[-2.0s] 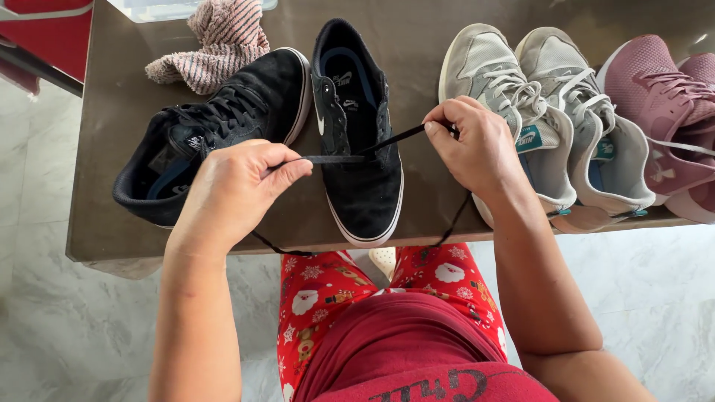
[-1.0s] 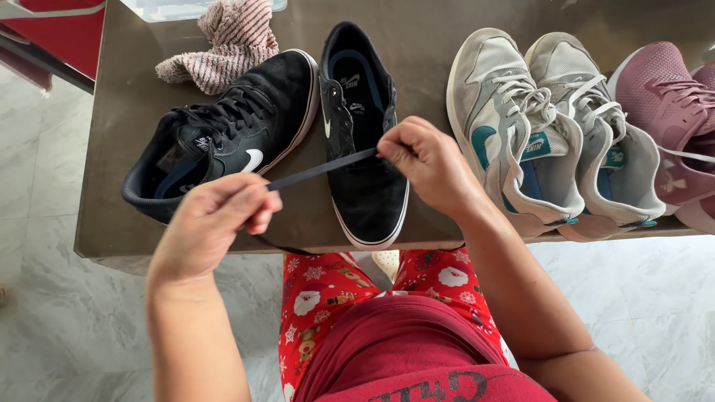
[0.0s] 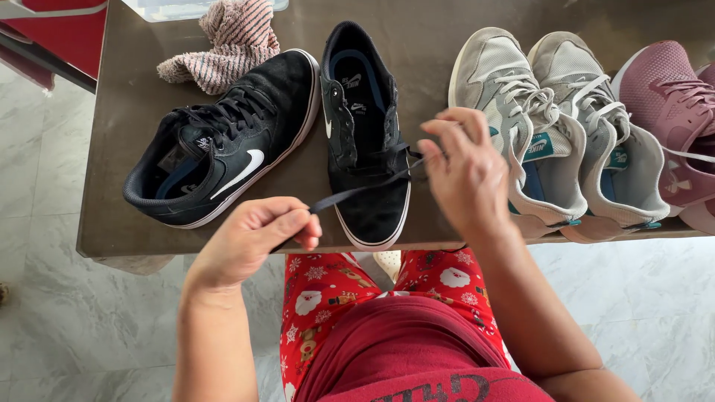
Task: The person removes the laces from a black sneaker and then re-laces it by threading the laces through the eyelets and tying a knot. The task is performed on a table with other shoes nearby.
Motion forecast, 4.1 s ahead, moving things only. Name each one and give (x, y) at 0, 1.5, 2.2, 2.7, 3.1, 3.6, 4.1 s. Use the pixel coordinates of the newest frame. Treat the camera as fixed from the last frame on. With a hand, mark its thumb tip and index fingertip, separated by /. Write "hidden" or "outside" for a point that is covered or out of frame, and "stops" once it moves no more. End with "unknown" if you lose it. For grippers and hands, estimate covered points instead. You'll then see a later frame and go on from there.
black flat shoelace: (374, 182) (410, 160) (357, 165) (355, 165) (355, 164) (396, 146) (376, 160)
left hand: (304, 215)/(312, 235) (336, 181)/(339, 167) (343, 164)/(344, 153) (349, 167)/(349, 152) (346, 162)/(349, 136) (374, 175)/(353, 140) (364, 176)/(362, 122)
right hand: (420, 144)/(424, 138) (350, 184)/(357, 183) (369, 163)/(364, 153) (365, 165)/(358, 151) (365, 160)/(361, 150) (430, 102)/(437, 96) (387, 146)/(367, 115)

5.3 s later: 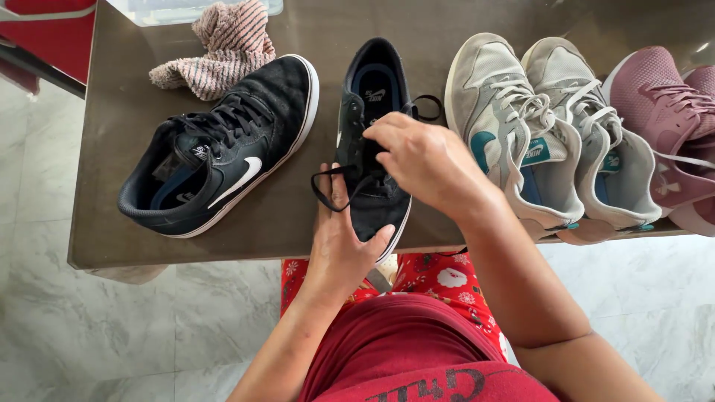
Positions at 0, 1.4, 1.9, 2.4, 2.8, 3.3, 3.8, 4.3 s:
black flat shoelace: (357, 174) (373, 184) (370, 183) (372, 182) (357, 175) (355, 172) (374, 177) (370, 174)
left hand: (390, 230)/(334, 166) (349, 175)/(336, 180) (362, 210)/(345, 171) (348, 169)/(337, 171) (340, 165)/(337, 170) (341, 171)/(338, 172) (339, 177)/(332, 159) (343, 129)/(344, 98)
right hand: (377, 158)/(368, 137) (367, 160)/(366, 153) (372, 166)/(364, 152) (370, 153)/(365, 145) (363, 173)/(355, 154) (367, 168)/(352, 151) (400, 123)/(389, 104) (391, 173)/(386, 160)

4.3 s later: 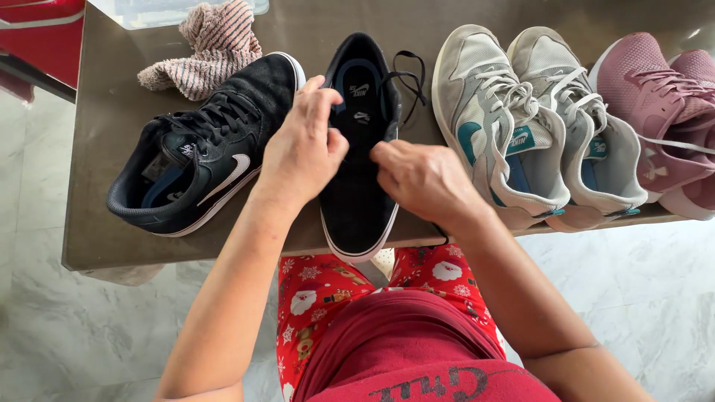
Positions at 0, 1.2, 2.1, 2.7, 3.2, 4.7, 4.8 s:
black flat shoelace: (363, 170) (380, 172) (396, 180) (403, 191) (398, 191) (379, 173) (380, 173)
left hand: (334, 125)/(334, 94) (363, 174)/(360, 169) (391, 181)/(388, 171) (398, 206)/(393, 191) (362, 188)/(361, 158) (368, 166)/(373, 156) (369, 167)/(374, 157)
right hand: (384, 168)/(379, 154) (387, 183)/(395, 174) (403, 185)/(395, 188) (408, 196)/(404, 193) (414, 193)/(410, 193) (399, 186)/(392, 176) (399, 186)/(392, 175)

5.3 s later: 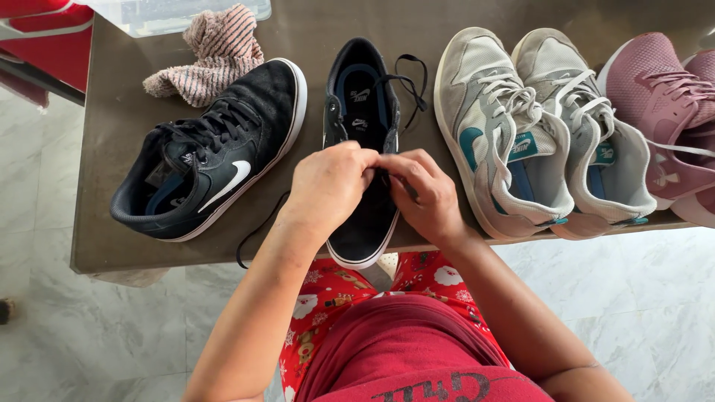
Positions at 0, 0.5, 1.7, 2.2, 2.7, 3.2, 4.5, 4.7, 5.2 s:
black flat shoelace: (378, 172) (334, 152) (358, 174) (353, 174) (365, 171) (355, 144) (348, 171) (348, 173) (375, 170)
left hand: (368, 171)/(376, 166) (138, 74)/(127, 62) (354, 156)/(354, 153) (325, 138)/(324, 128) (342, 168)/(342, 169) (346, 163)/(344, 157) (100, 123)/(122, 141) (217, 172)/(183, 168) (364, 183)/(359, 175)
right hand: (392, 182)/(381, 156) (387, 179)/(378, 157) (385, 180)/(375, 159) (394, 179)/(399, 146) (377, 162)/(371, 144) (351, 185)/(352, 177) (501, 86)/(514, 64) (439, 128)/(436, 107) (425, 173)/(419, 162)

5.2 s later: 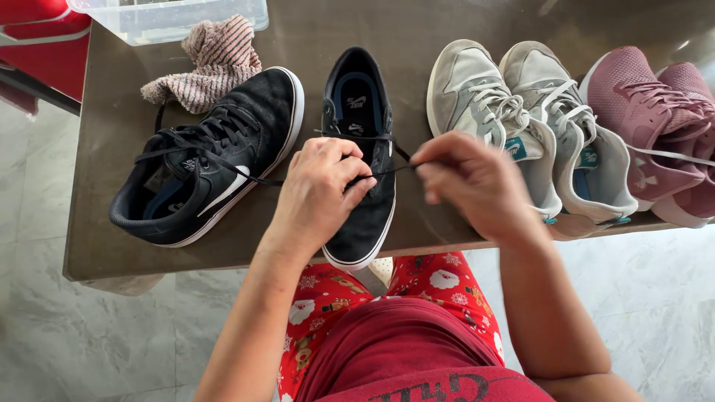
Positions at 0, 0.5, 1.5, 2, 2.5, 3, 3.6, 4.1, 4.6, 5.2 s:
black flat shoelace: (380, 171) (387, 165) (348, 184) (355, 192) (351, 188) (341, 185) (348, 203) (350, 181) (356, 188) (385, 173)
left hand: (370, 184)/(365, 175) (367, 179)/(359, 173) (363, 262)/(351, 250) (375, 228)/(371, 220) (315, 217)/(318, 220) (344, 224)/(344, 225) (298, 209)/(298, 210) (380, 218)/(370, 197) (309, 190)/(315, 204) (366, 155)/(373, 142)
right hand: (428, 174)/(422, 164) (504, 117)/(506, 102) (400, 238)/(396, 225) (401, 224)/(396, 213) (386, 210)/(377, 193) (356, 220)/(352, 210) (387, 227)/(380, 223) (396, 222)/(392, 216) (415, 198)/(412, 187) (403, 169)/(398, 160)

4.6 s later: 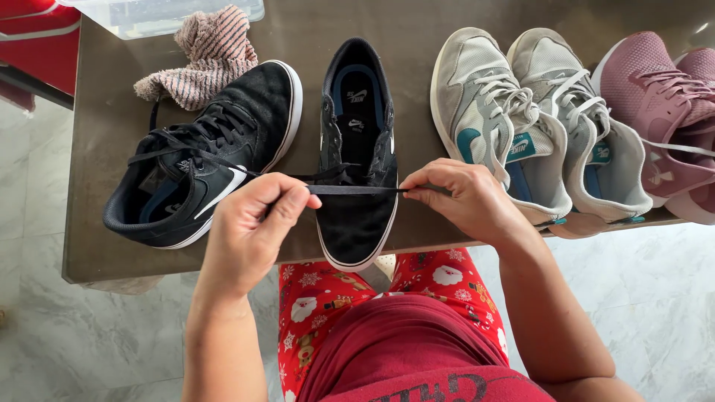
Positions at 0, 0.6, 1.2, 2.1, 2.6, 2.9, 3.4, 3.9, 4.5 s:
black flat shoelace: (352, 189) (382, 171) (373, 165) (347, 173) (348, 180) (365, 179) (365, 167) (342, 164) (346, 148)
left hand: (302, 193)/(309, 206) (361, 154)/(368, 140) (363, 158)/(368, 149) (313, 216)/(296, 201) (309, 226)/(301, 211) (352, 156)/(352, 143) (355, 147)/(349, 147) (219, 90)/(210, 100) (284, 97)/(284, 91)
right hand: (413, 197)/(410, 185) (401, 167)/(395, 158) (388, 169)/(377, 160) (395, 201)/(402, 175) (380, 230)/(383, 233) (386, 135)/(381, 117) (384, 150)/(375, 141) stops

